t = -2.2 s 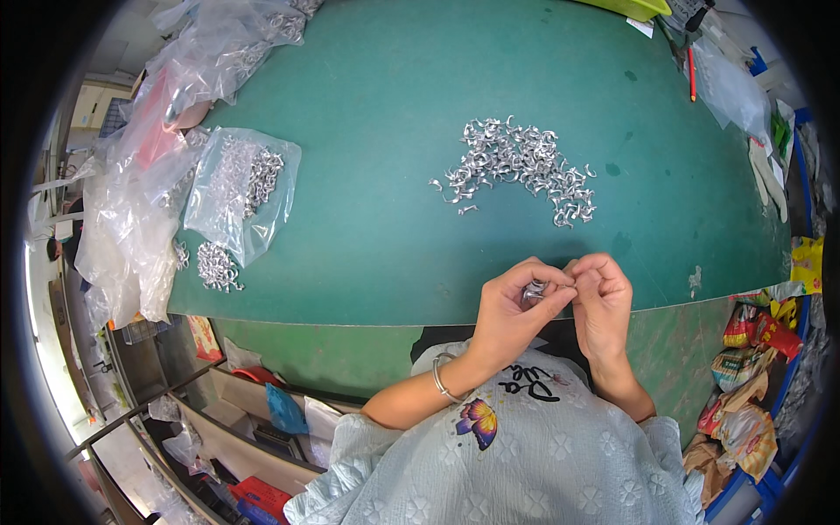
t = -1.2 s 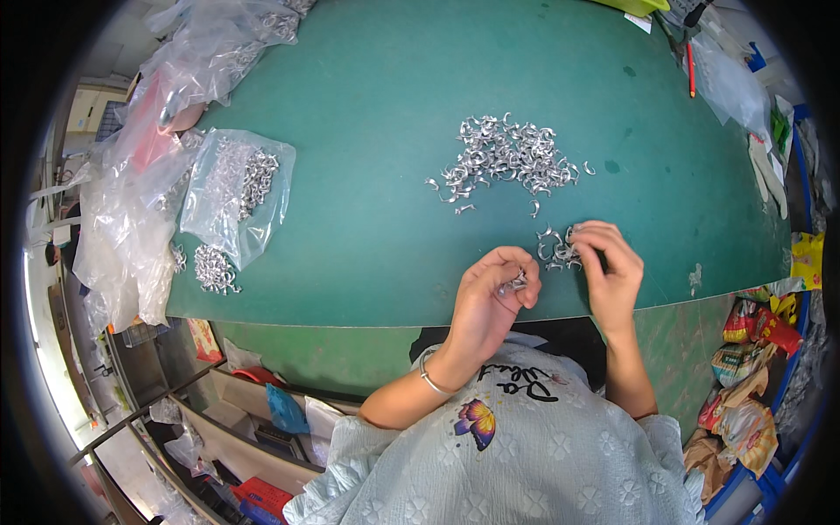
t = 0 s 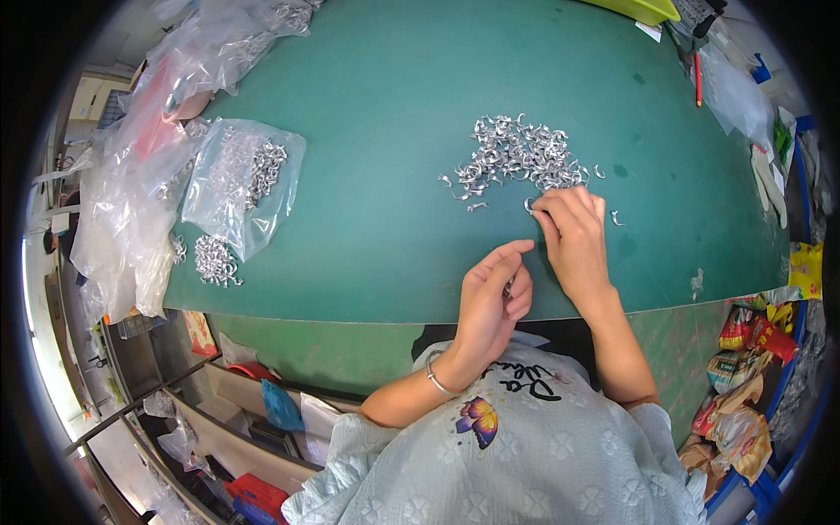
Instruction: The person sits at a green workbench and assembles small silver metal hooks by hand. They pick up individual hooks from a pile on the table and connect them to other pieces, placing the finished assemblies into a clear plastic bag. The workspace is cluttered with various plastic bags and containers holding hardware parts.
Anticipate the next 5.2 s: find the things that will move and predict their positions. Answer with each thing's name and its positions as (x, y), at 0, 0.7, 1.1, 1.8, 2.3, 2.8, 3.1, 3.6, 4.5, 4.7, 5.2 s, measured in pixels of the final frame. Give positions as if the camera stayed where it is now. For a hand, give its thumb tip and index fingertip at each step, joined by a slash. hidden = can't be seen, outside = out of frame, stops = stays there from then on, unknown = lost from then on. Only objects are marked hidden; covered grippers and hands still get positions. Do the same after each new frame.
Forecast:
handful of silver hooks: (508, 289) (510, 287) (507, 283) (525, 308) (543, 300) (523, 287) (522, 291) (541, 309) (523, 297) stops
small silver hook: (528, 205) (530, 211) (548, 262) hidden hidden hidden hidden hidden hidden hidden hidden
small silver hook: (616, 218) (616, 218) (616, 218) (616, 218) (578, 256) (568, 277) (564, 279) hidden hidden hidden hidden
small silver hook: hidden hidden hidden (595, 225) (595, 225) (595, 225) (595, 225) (595, 225) (572, 286) (577, 293) (574, 292)
left hand: (516, 255)/(533, 248) (513, 251)/(525, 241) (536, 275)/(535, 261) (524, 287)/(530, 298) (550, 271)/(571, 276) (554, 285)/(555, 278) (555, 286)/(553, 280) (542, 290)/(552, 299) (566, 292)/(567, 276) (564, 293)/(567, 283) (565, 295)/(567, 284)
right hand: (540, 219)/(538, 203) (542, 222)/(543, 211) (551, 272)/(561, 254) (621, 227)/(627, 215) (585, 258)/(582, 246) (577, 278)/(576, 266) (572, 282)/(570, 270) (608, 243)/(606, 230) (577, 292)/(578, 281) (576, 302)/(580, 282) (572, 301)/(579, 283)

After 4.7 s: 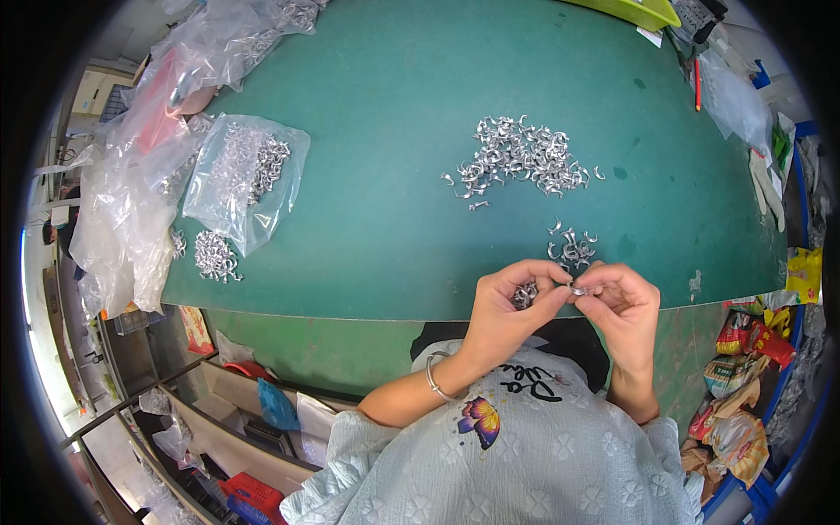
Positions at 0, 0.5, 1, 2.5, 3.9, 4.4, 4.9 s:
handful of silver hooks: (525, 295) (526, 297) hidden (509, 287) (511, 299) (507, 300) hidden
small silver hook: (577, 290) (575, 290) (290, 259) hidden hidden hidden hidden
left hand: (565, 290)/(567, 280) (566, 292)/(567, 282) (287, 262)/(292, 259) (541, 286)/(546, 278) (519, 279)/(528, 279) (516, 265)/(535, 279) (540, 279)/(554, 282)
right hand: (576, 300)/(581, 280) (572, 298)/(579, 280) (588, 265)/(591, 236) (562, 290)/(567, 277) (588, 254)/(587, 243) (590, 240)/(591, 231) (591, 247)/(594, 241)

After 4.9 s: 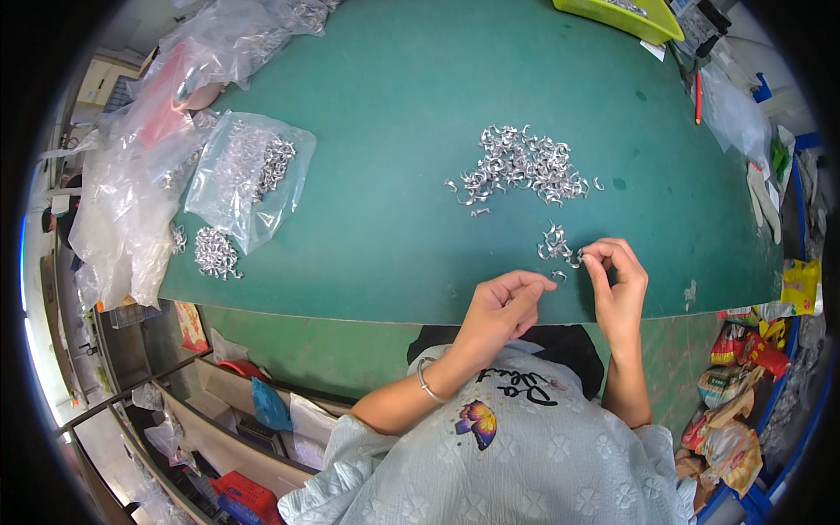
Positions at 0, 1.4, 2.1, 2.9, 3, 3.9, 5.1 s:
handful of silver hooks: hidden (518, 302) (519, 301) hidden hidden (502, 324) (507, 316)
small silver hook: (580, 253) (568, 296) (568, 293) (238, 271) (228, 269) hidden hidden
left hand: (539, 286)/(552, 289) (558, 296)/(556, 287) (558, 292)/(559, 287) (237, 272)/(243, 271) (226, 269)/(232, 266) (553, 315)/(550, 302) (519, 292)/(532, 293)
right hand: (589, 255)/(592, 250) (573, 291)/(566, 284) (574, 288)/(568, 285) (560, 267)/(548, 262) (555, 270)/(545, 265) (561, 298)/(547, 300) (565, 276)/(573, 265)

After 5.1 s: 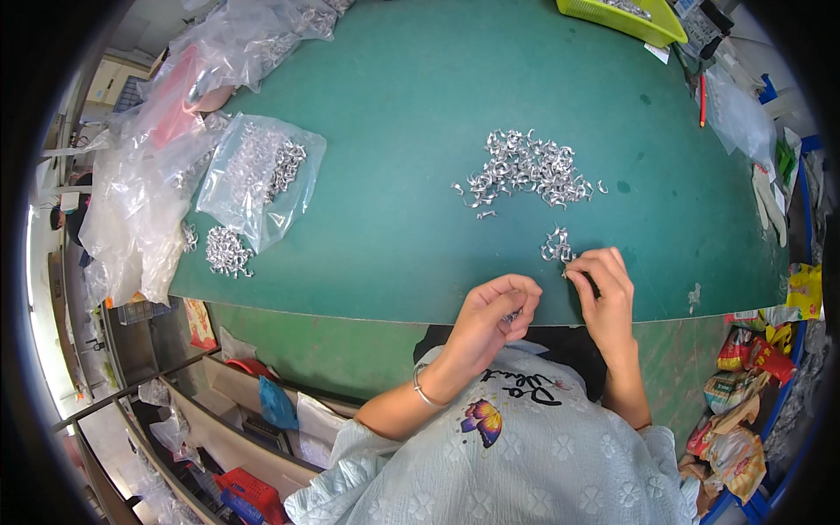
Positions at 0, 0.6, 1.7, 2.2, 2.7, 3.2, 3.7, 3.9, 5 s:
handful of silver hooks: (511, 316) (510, 318) (510, 304) (510, 304) (513, 322) (519, 336) (519, 348) (510, 351) (463, 338)
small silver hook: hidden hidden (597, 247) (597, 247) (606, 250) (601, 310) (579, 347) (565, 350) (492, 337)
small silver hook: hidden hidden (553, 302) (541, 298) (558, 317) (570, 332) (575, 336) (568, 339) (514, 335)
left hand: (523, 293)/(535, 294) (523, 292)/(539, 283) (550, 311)/(546, 304) (551, 310)/(543, 307) (559, 327)/(552, 317) (571, 342)/(565, 326) (568, 351)/(565, 338) (559, 354)/(558, 343) (516, 353)/(502, 336)
right hand: (569, 278)/(577, 267) (578, 257)/(584, 244) (556, 305)/(558, 298) (622, 258)/(616, 242) (613, 249)/(616, 245) (605, 310)/(602, 302) (604, 349)/(591, 334) (591, 354)/(584, 337) (523, 332)/(529, 322)

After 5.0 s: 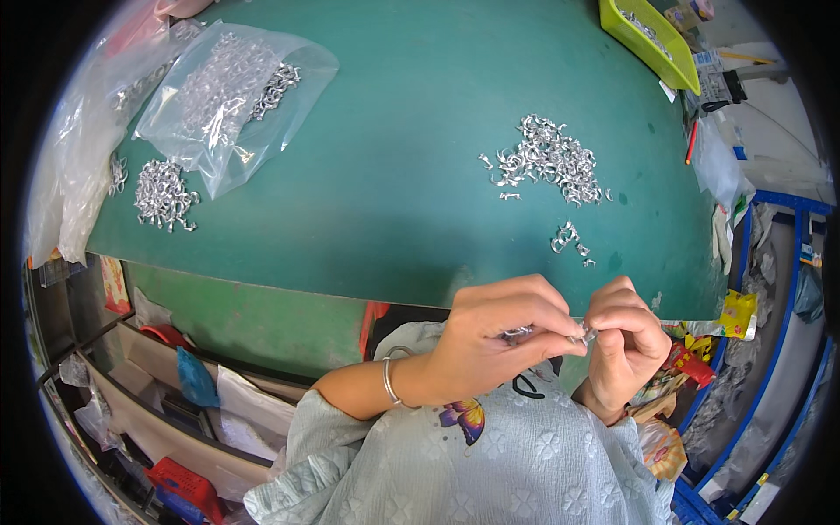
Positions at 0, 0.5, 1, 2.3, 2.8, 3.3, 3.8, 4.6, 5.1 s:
handful of silver hooks: (517, 332) (373, 254) (193, 238) hidden (566, 263) (571, 271) (566, 281) (548, 281) hidden
large pile of silver hooks: (551, 159) (551, 159) (551, 159) (551, 159) (551, 159) (551, 159) (551, 159) (560, 153) (569, 152)
small silver hook: hidden hidden hidden (606, 220) (611, 255) (608, 268) hidden hidden hidden
left hand: (574, 349)/(572, 333) (417, 236)/(410, 230) (188, 201)/(184, 194) (579, 264)/(574, 255) (599, 263)/(599, 252) (606, 276)/(601, 267) (576, 257)/(582, 262) (564, 248)/(576, 264) (546, 256)/(552, 269)
right hand: (591, 329)/(591, 319) (595, 291)/(587, 289) (568, 265)/(562, 261) (611, 218)/(606, 215) (623, 257)/(621, 247) (610, 268)/(605, 255) (594, 211)/(599, 193) (558, 214)/(563, 176) (541, 219)/(548, 175)

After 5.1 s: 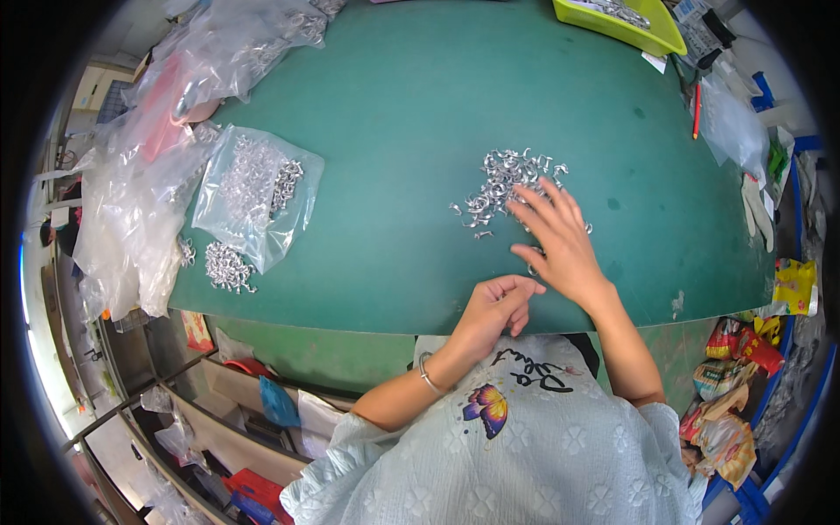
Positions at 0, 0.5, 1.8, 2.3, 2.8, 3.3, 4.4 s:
handful of silver hooks: hidden hidden (504, 290) (501, 291) (519, 295) (504, 273) (501, 281)
left hand: (529, 281)/(540, 291) (521, 285)/(530, 296) (537, 279)/(536, 259) (538, 284)/(535, 280) (525, 269)/(535, 273) (531, 261)/(539, 250) (533, 275)/(533, 282)
right hand: (524, 246)/(518, 205) (559, 244)/(560, 236) (548, 266)/(545, 260) (555, 268)/(544, 269) (548, 206)/(557, 200) (554, 260)/(558, 244) (565, 231)/(569, 217)

